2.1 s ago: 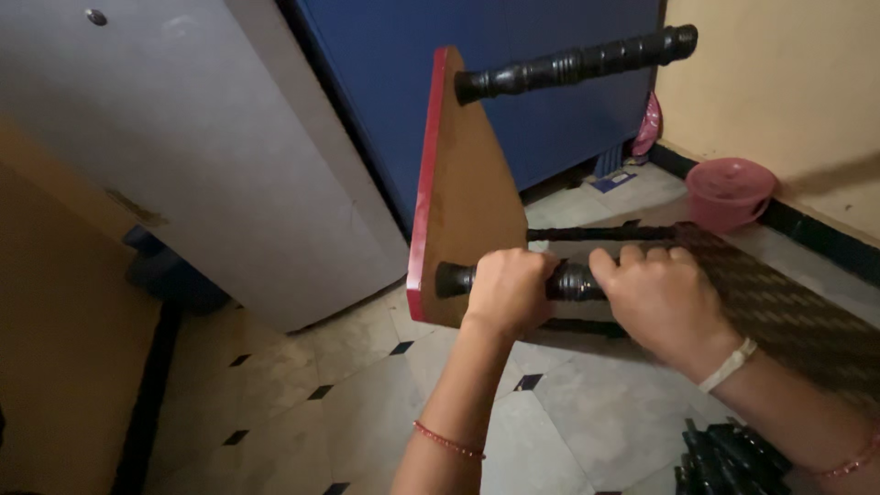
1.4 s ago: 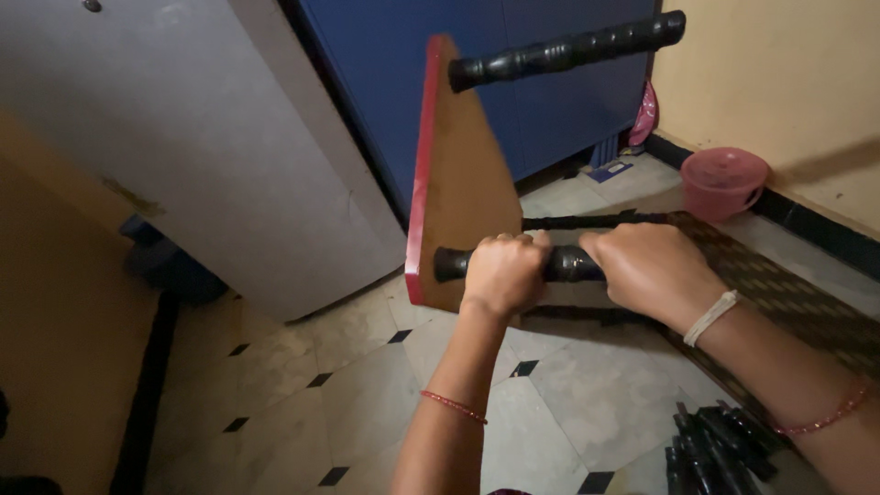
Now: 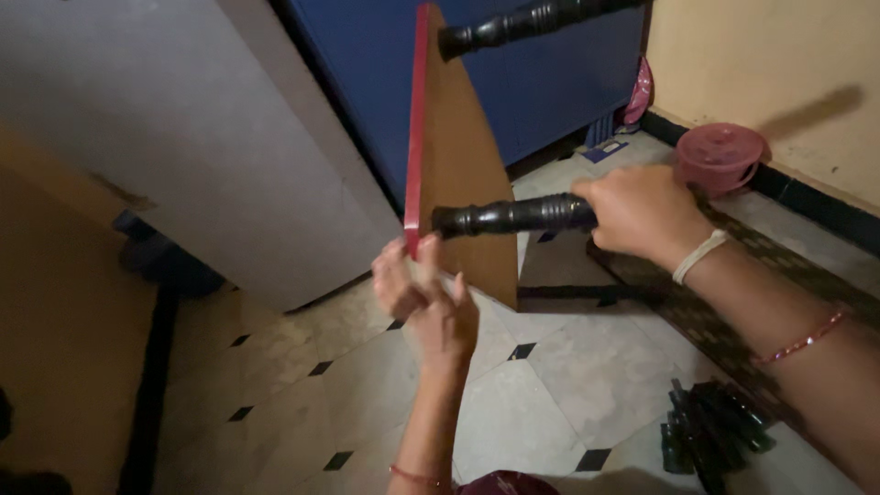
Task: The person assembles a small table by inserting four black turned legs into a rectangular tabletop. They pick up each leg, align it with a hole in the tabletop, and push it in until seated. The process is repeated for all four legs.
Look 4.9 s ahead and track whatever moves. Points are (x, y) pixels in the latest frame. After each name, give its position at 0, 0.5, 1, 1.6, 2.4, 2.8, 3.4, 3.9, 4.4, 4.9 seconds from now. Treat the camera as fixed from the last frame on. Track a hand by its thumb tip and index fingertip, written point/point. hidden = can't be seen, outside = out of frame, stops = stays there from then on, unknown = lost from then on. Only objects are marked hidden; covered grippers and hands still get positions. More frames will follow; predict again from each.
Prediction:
small red-edged table with black legs: (465, 172) (462, 183) (493, 172) (505, 162) (498, 156) stops
left hand: (446, 268)/(426, 238) (488, 305)/(431, 257) (470, 229)/(423, 191) (493, 232)/(474, 187) (547, 268)/(547, 269) (609, 372)/(603, 357) (627, 431)/(618, 391) (598, 285)/(571, 242) (626, 354)/(619, 327) (607, 392)/(610, 370)
right hand: (605, 225)/(584, 204) (586, 201)/(560, 177) (598, 149)/(568, 128) (605, 113)/(579, 96) (601, 131)/(585, 91) (610, 129)/(576, 68) (623, 144)/(597, 73) (631, 148)/(609, 69) (697, 278)/(719, 239) (678, 474)/(674, 461)

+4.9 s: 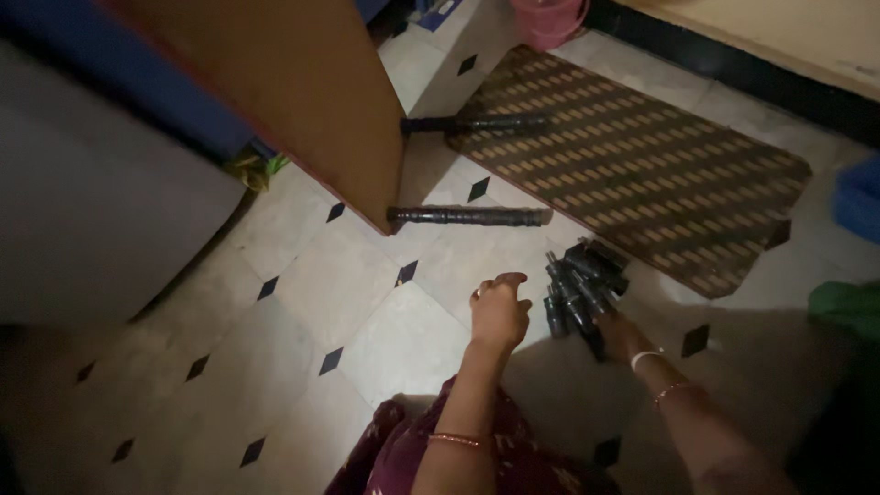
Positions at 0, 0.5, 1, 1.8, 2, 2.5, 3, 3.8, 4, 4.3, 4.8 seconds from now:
black turned leg segment: (583, 320) (580, 320) (603, 338) (489, 251) (492, 249) (491, 247) (489, 248) (504, 260) (485, 278) (434, 328) (301, 445)
black turned leg segment: (598, 271) (598, 271) (598, 271) (598, 271) (598, 271) (594, 268) (611, 286) (660, 274) (606, 242) (508, 252) (456, 254)
left hand: (526, 306)/(522, 280) (528, 319)/(526, 291) (529, 316)/(527, 289) (510, 261)/(497, 264) (515, 266)/(501, 267) (515, 270)/(501, 272) (514, 271)/(500, 273) (522, 266)/(521, 266) (496, 270)/(508, 262) (464, 293)/(471, 260) (374, 340)/(393, 297)
right hand: (602, 332)/(595, 320) (587, 353)/(590, 336) (618, 381)/(605, 366) (629, 277)/(620, 273) (628, 299)/(625, 293) (621, 308)/(618, 299) (640, 323)/(640, 313) (680, 315)/(673, 303) (639, 286)/(631, 273) (545, 317)/(535, 311) (476, 362)/(479, 346)

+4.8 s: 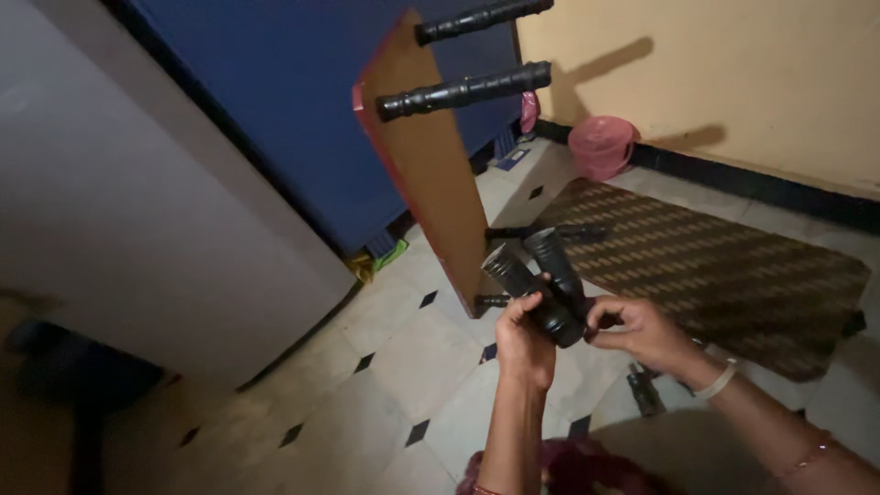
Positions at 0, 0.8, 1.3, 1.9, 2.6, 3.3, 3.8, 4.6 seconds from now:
small red-edged table with black legs: (429, 168) (429, 168) (429, 168) (429, 168) (429, 168) (410, 178) stops
black turned leg segment: (533, 294) (544, 290) (546, 261) (535, 249) (634, 181) (594, 120) (598, 118) (591, 121)
black turned leg segment: (564, 279) (687, 254) (691, 299) (703, 323) stops
left hand: (533, 295)/(541, 275) (526, 280)/(546, 277) (537, 250)/(545, 255) (530, 246)/(527, 247) (580, 242)/(559, 220) (526, 148)/(522, 110) stops
right hand: (590, 340)/(592, 328) (687, 273)/(697, 236) (682, 305)/(676, 291) (678, 300)/(675, 290) (641, 209)/(653, 169) (626, 141)/(613, 95) (625, 129)/(615, 89) (609, 109)/(594, 96)

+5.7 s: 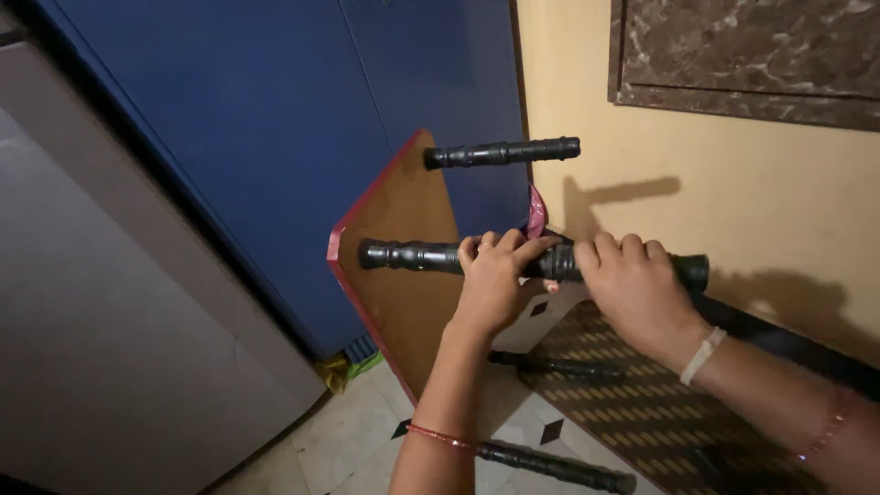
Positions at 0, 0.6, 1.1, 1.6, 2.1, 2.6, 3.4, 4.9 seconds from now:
small red-edged table with black legs: (406, 278) (409, 283) (407, 284) (406, 285) (407, 283) (409, 282) (414, 288) (442, 304)
black turned leg segment: (626, 267) (630, 271) (631, 271) (628, 270) (628, 275) (627, 273) (630, 283) (632, 291)
left hand: (560, 287)/(556, 240) (562, 293)/(557, 246) (560, 295)/(557, 245) (555, 296)/(556, 248) (550, 299)/(550, 256) (547, 295)/(548, 254) (556, 298)/(556, 259) (563, 302)/(570, 248)
right hand: (602, 264)/(600, 243) (603, 324)/(571, 305) (598, 260)/(583, 227) (596, 260)/(586, 245) (592, 282)/(582, 267) (596, 284)/(598, 264) (619, 311)/(600, 286) (602, 321)/(596, 256)

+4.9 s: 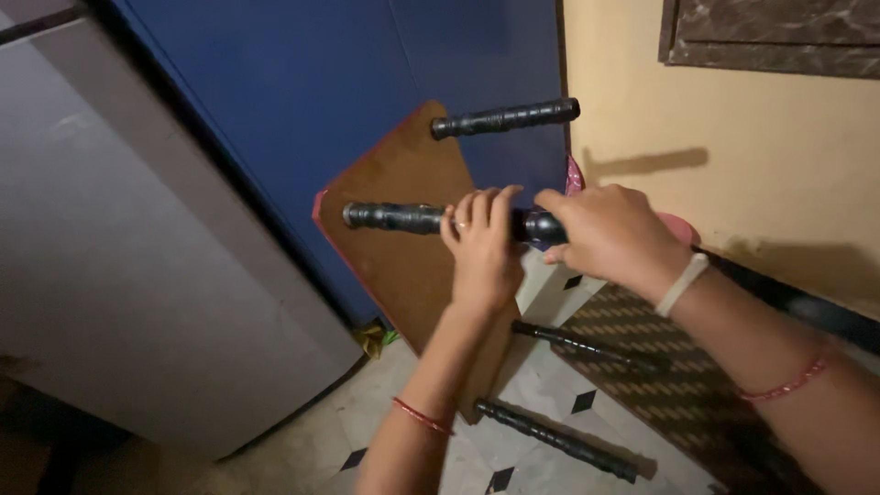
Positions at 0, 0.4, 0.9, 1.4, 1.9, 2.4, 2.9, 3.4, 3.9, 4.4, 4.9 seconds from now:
small red-edged table with black legs: (419, 254) (426, 255) (422, 233) (434, 220) (429, 208) (416, 200) (416, 200) (416, 200) (416, 200) (416, 200) (408, 226)
black turned leg segment: (557, 228) (535, 224) (425, 248) (417, 274) (432, 290) (397, 313) stops
black turned leg segment: hidden hidden (717, 353) (717, 353) (717, 353) (717, 353) (717, 353) (688, 296) (647, 240) (554, 92) (472, 88)
left hand: (517, 247)/(518, 196) (505, 236)/(516, 205) (411, 241)/(417, 229) (427, 236)/(401, 221) (423, 239)/(387, 235) (430, 253)/(375, 258) (530, 302)/(498, 278) (555, 339)/(538, 318) (581, 322)/(567, 300) (542, 237)/(515, 196) (518, 204)/(517, 147)
right hand: (543, 259)/(539, 201) (534, 254)/(517, 204) (567, 182)/(562, 138) (559, 158)/(554, 128) (571, 179)/(569, 150) (580, 211)/(573, 148) (706, 358)/(692, 338) (704, 399)/(699, 388) (694, 349)/(694, 349) (636, 231)/(620, 194) (604, 227)/(591, 195)

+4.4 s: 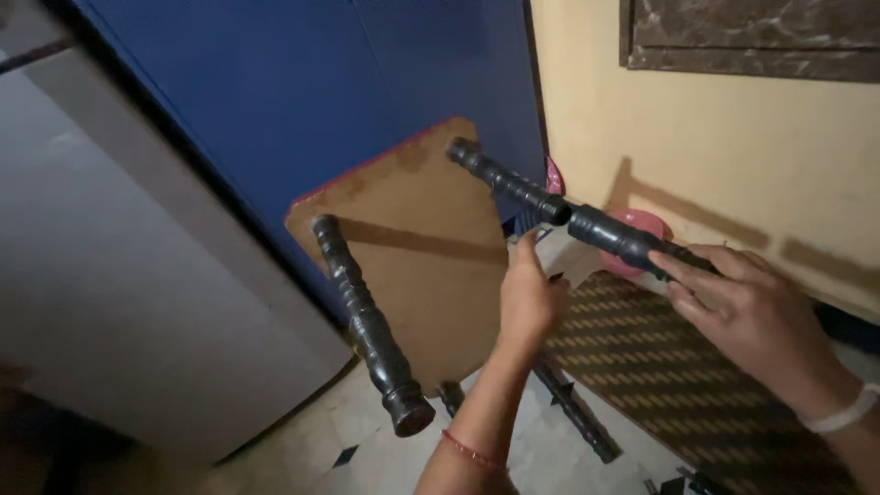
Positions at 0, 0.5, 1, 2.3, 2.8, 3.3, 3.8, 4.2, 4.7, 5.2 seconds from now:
black turned leg segment: (635, 245) (509, 252) (526, 243) (488, 233) (509, 232) (514, 222) (535, 219) (515, 227) (531, 239) (534, 225)
left hand: (558, 286)/(530, 236) (532, 244)/(536, 184) (547, 232)/(550, 190) (550, 231)/(556, 190) (531, 239)/(553, 197) (525, 248)/(556, 196) (534, 251)/(548, 186) (537, 237)/(528, 176) (548, 174)/(542, 181) (544, 174)/(545, 180)
right hand: (673, 300)/(656, 256) (633, 289)/(620, 250) (614, 258)/(606, 222) (597, 271)/(596, 206) (585, 253)/(608, 216) (601, 257)/(596, 213) (594, 250)/(589, 211) (581, 280)/(584, 255) (576, 250)/(595, 229) (599, 248)/(592, 199)

